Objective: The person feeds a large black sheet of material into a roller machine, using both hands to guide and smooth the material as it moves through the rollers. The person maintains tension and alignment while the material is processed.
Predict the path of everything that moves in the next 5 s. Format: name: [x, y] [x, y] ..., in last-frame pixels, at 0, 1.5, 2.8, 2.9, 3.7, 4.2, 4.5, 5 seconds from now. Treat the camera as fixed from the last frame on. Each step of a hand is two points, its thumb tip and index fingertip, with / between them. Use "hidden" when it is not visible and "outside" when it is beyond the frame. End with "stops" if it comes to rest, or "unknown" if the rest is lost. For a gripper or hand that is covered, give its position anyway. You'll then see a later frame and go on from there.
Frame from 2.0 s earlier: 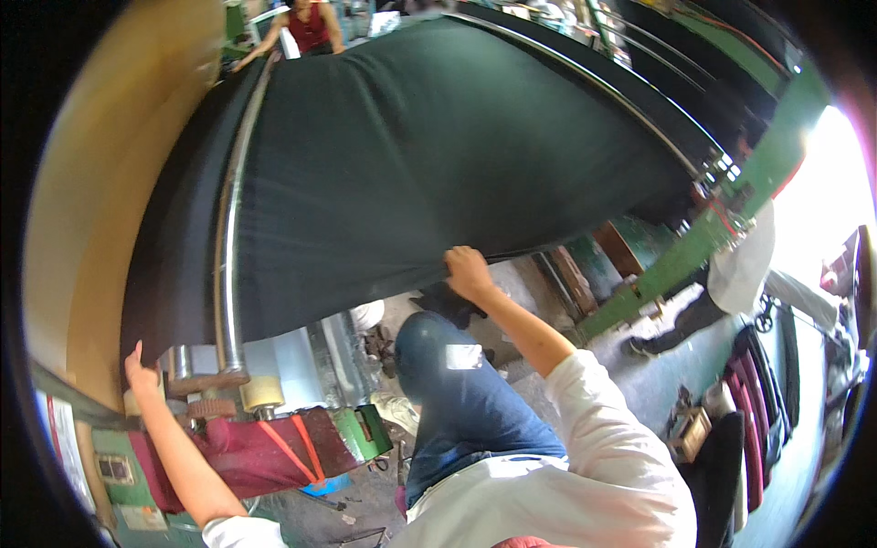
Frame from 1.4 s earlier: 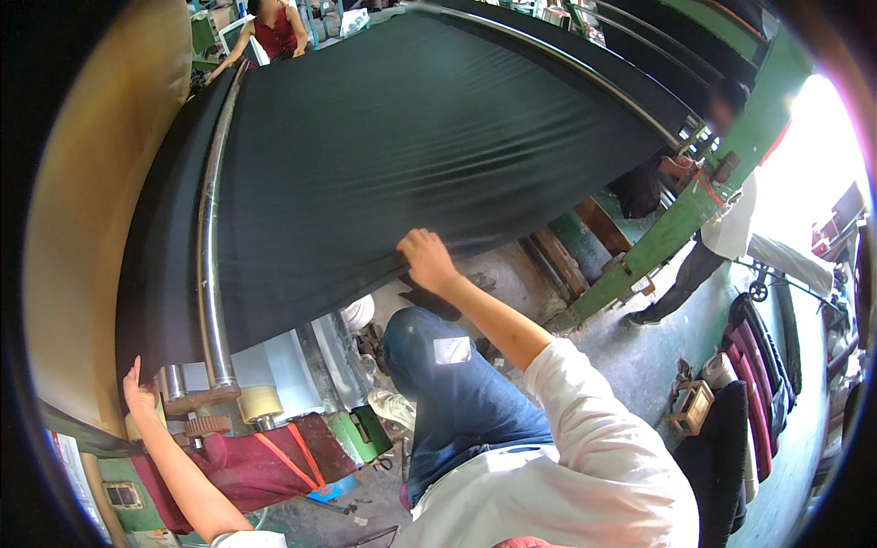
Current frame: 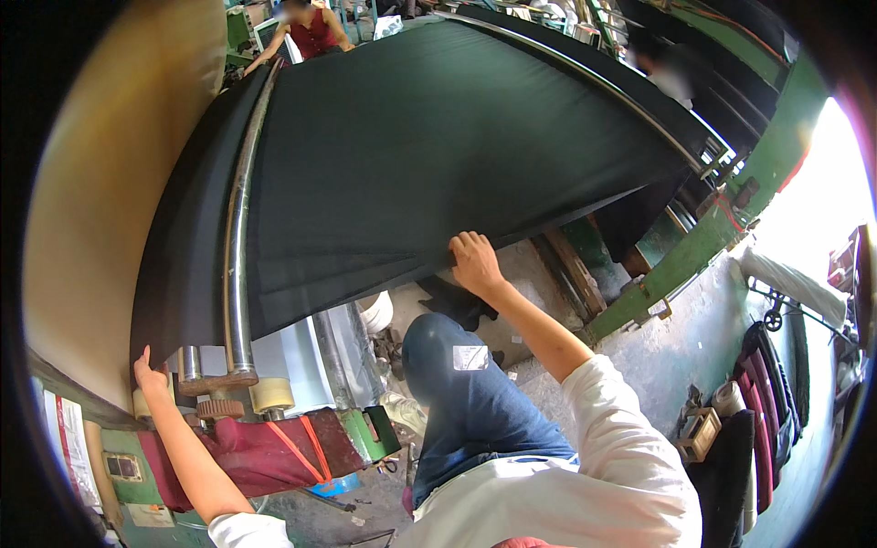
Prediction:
large black fabric sheet: [404, 164] [352, 176] [338, 172] [351, 169] [349, 169] [316, 180] [291, 182] [311, 184]
left hand: [141, 351]/[146, 342] [142, 357]/[146, 350] [147, 355]/[150, 347] [147, 359]/[149, 351] [147, 352]/[151, 343] [155, 346]/[154, 342] [157, 331]/[157, 327] [155, 329]/[157, 326]
right hand: [458, 258]/[456, 249] [428, 265]/[423, 259] [402, 280]/[400, 276] [408, 262]/[405, 258] [420, 281]/[420, 277] [385, 283]/[376, 279] [456, 196]/[450, 185] [436, 248]/[434, 243]

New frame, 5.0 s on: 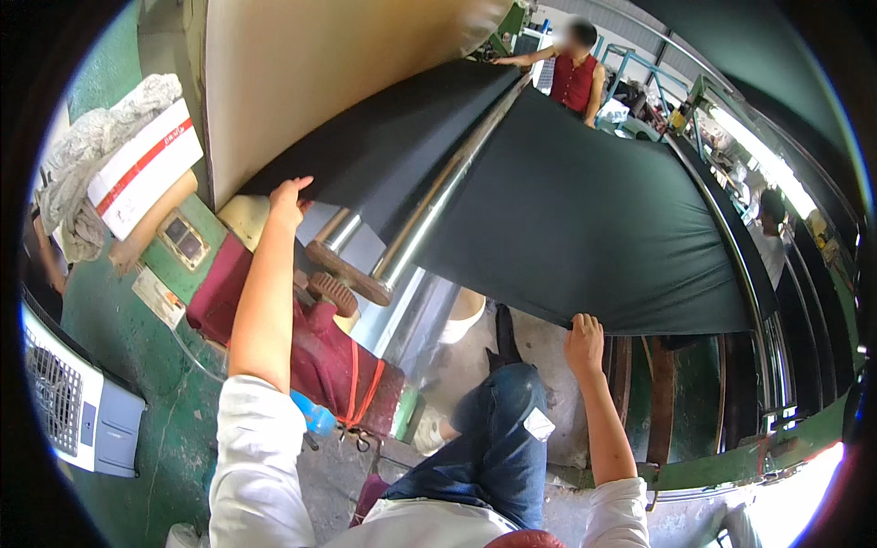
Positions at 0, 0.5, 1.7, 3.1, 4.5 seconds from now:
large black fabric sheet: [534, 205] [531, 185] [545, 165] [527, 185] [526, 180]
left hand: [300, 178]/[302, 177] [304, 187]/[310, 179] [250, 212]/[253, 206] [267, 209]/[270, 199] [257, 208]/[261, 199]
right hand: [572, 326]/[574, 322] [541, 290]/[541, 286] [583, 291]/[585, 285] [520, 312]/[519, 299] [572, 328]/[574, 311]

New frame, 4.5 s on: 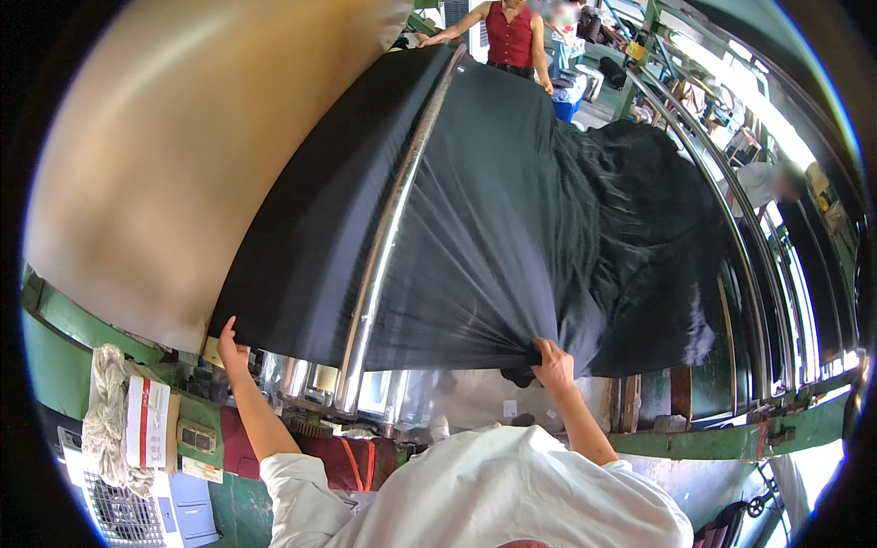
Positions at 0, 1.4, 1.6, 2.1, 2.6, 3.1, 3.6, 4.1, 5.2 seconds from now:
large black fabric sheet: [466, 219] [391, 223] [389, 221] [396, 216] [388, 217] [375, 228] [382, 234] [382, 235] [374, 241]
left hand: [233, 326]/[232, 315] [225, 329]/[225, 323] [232, 326]/[234, 316] [224, 336]/[221, 322] [228, 331]/[227, 317] [217, 336]/[221, 341] [220, 336]/[218, 326] [223, 335]/[222, 323] [225, 333]/[225, 322]
right hand: [543, 361]/[543, 346] [537, 362]/[538, 352] [531, 362]/[530, 348] [525, 362]/[525, 348] [524, 364]/[524, 353] [530, 383]/[529, 368] [522, 391]/[523, 375] [529, 397]/[525, 386] [493, 400]/[488, 395]

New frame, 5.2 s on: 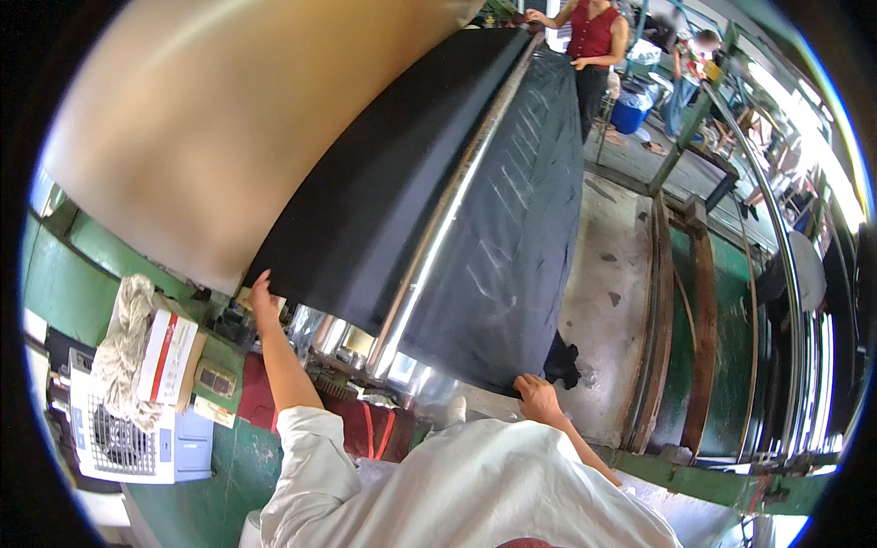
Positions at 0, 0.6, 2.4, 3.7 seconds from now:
large black fabric sheet: [438, 212] [415, 213] [373, 196] [377, 284]
left hand: [269, 278]/[271, 267] [270, 273]/[274, 271] [293, 304]/[297, 294] [246, 317]/[250, 309]
right hand: [524, 393]/[521, 387] [492, 374]/[490, 369] [360, 289]/[360, 257] [441, 466]/[443, 470]

